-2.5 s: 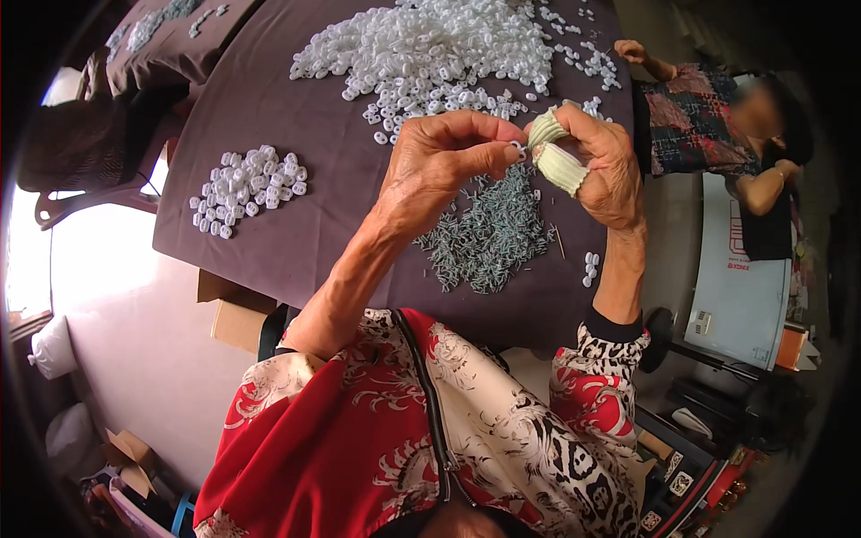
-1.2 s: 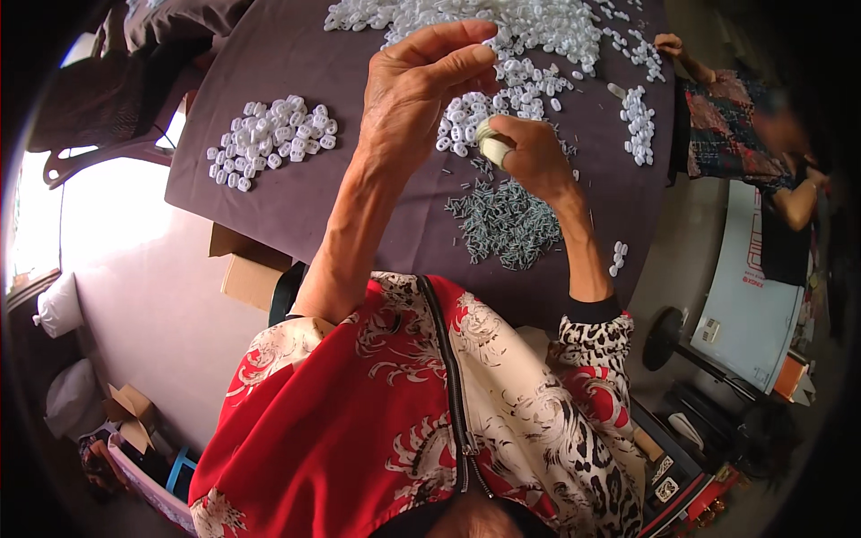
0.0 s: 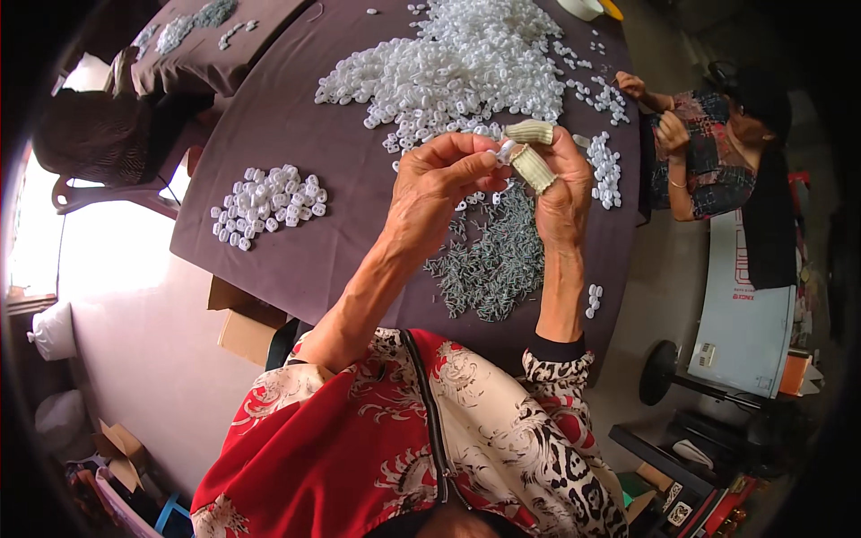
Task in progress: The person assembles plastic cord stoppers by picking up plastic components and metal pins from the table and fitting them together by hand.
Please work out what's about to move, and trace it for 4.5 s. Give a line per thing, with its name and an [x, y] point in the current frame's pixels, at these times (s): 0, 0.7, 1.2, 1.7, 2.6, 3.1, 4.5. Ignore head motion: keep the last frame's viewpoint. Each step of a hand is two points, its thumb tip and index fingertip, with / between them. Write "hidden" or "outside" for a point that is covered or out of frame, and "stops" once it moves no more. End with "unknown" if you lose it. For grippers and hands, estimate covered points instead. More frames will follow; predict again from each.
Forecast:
white plastic cord stopper shell: [506, 151] [527, 156] [542, 146] [571, 142] [561, 135] [532, 129] [523, 142]
small white plastic stopper insert: [492, 156] [517, 166] [536, 152] [557, 159] [552, 151] [530, 147] hidden
left hand: [490, 155]/[495, 152] [507, 159]/[511, 156] [525, 151]/[531, 147] [550, 158]/[551, 155] [545, 156]/[546, 148] [521, 147]/[523, 142] [515, 145]/[516, 148]
right hand: [526, 152]/[518, 135] [542, 171]/[536, 151] [562, 164]/[553, 150] [593, 156]/[574, 141] [581, 149]/[564, 133] [548, 143]/[536, 134] [539, 159]/[534, 145]

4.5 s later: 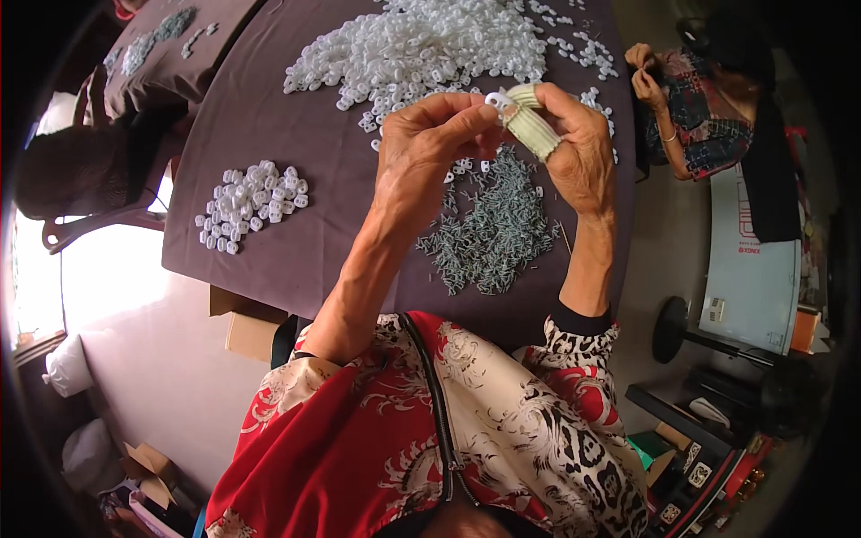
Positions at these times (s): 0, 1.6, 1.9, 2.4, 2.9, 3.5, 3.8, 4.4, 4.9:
white plastic cord stopper shell: [499, 104] [521, 124] [523, 126] [526, 131] [525, 138] [528, 140] [529, 141] [537, 145] [538, 149]
left hand: [489, 108]/[493, 111] [503, 124]/[508, 121] [504, 126]/[510, 122] [513, 129]/[516, 135] [511, 123]/[517, 131] [510, 126]/[516, 133] [511, 127]/[518, 134] [518, 129]/[525, 136] [518, 133]/[527, 141]
right hand: [519, 121]/[512, 106] [521, 144]/[532, 111] [527, 147]/[534, 114] [528, 153]/[535, 118] [536, 153]/[542, 122] [535, 154]/[538, 123] [536, 156]/[537, 123] [539, 158]/[542, 132] [546, 160]/[544, 140]

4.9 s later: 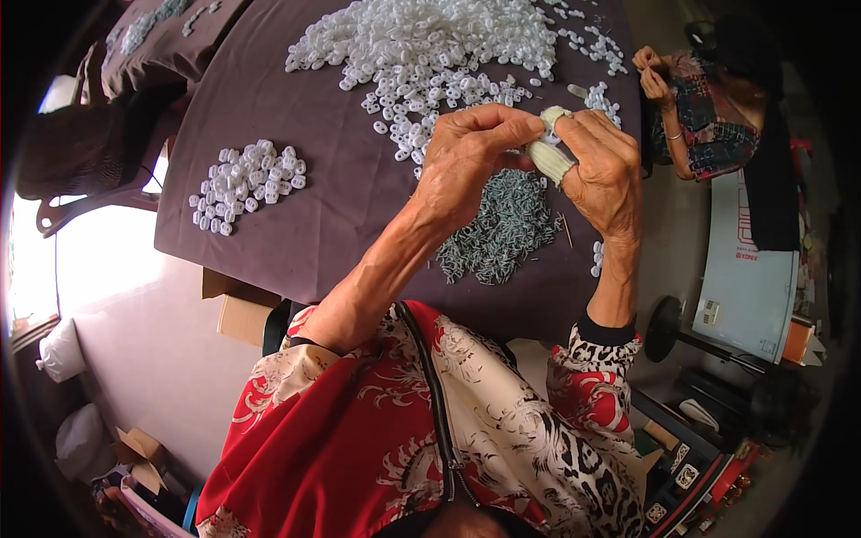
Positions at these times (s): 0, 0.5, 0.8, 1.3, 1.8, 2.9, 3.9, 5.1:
white plastic cord stopper shell: [550, 137] [545, 131] [385, 93] [261, 146] hidden hidden hidden hidden
small white plastic stopper insert: hidden hidden hidden hidden hidden hidden [402, 118] [565, 113]
left hand: [531, 120]/[539, 128] [523, 115]/[531, 127] [373, 89]/[379, 94] [261, 150]/[253, 145] outside/[508, 516] [477, 455]/[490, 420] [404, 122]/[408, 119] [563, 117]/[560, 119]
right hand: [557, 150]/[557, 129] [547, 149]/[554, 118] [521, 154]/[526, 128] [435, 185]/[436, 173] [442, 175]/[426, 168] [453, 168]/[450, 159] [424, 196]/[419, 189] [606, 112]/[586, 89]

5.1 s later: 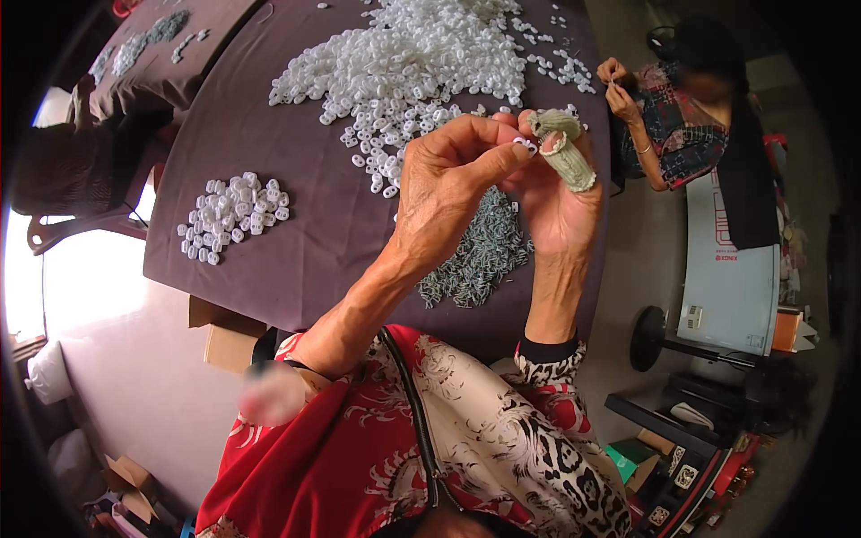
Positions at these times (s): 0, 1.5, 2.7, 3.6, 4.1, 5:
small white plastic stopper insert: [525, 144] [519, 157] [500, 152] [483, 158] [444, 135] [438, 129]
left hand: [523, 148]/[521, 149] [515, 163]/[515, 158] [499, 161]/[500, 156] [478, 159]/[479, 159] [445, 140]/[444, 141] [439, 135]/[439, 132]
right hand: [564, 139]/[545, 119] [560, 158]/[540, 132] [530, 158]/[512, 133] [512, 138]/[496, 122] [464, 189]/[459, 180] [458, 200]/[460, 195]

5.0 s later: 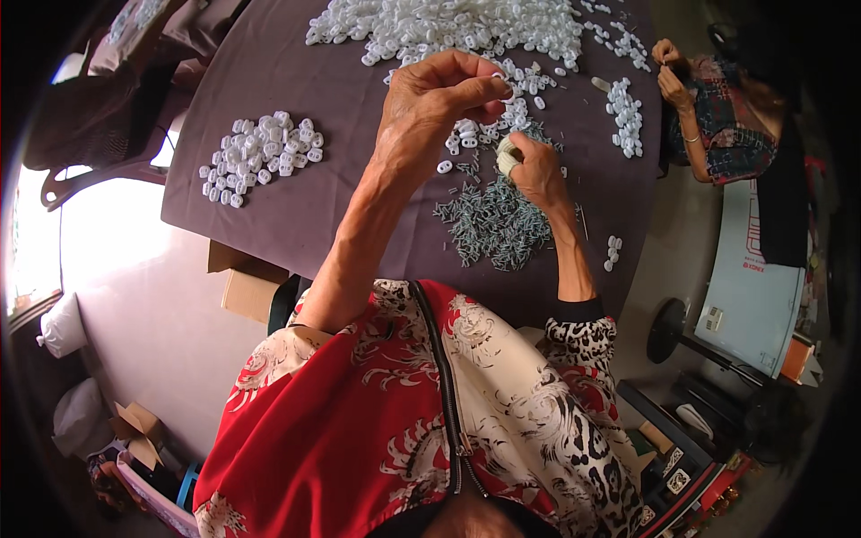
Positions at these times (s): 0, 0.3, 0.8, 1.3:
small white plastic stopper insert: [499, 77] [507, 90] [531, 116] [532, 110]
left hand: [500, 83]/[499, 80] [509, 94]/[508, 94] [528, 121]/[526, 116] [531, 119]/[530, 112]
right hand: [504, 158]/[506, 152] [517, 153]/[513, 147] [557, 140]/[552, 107] [556, 125]/[556, 91]

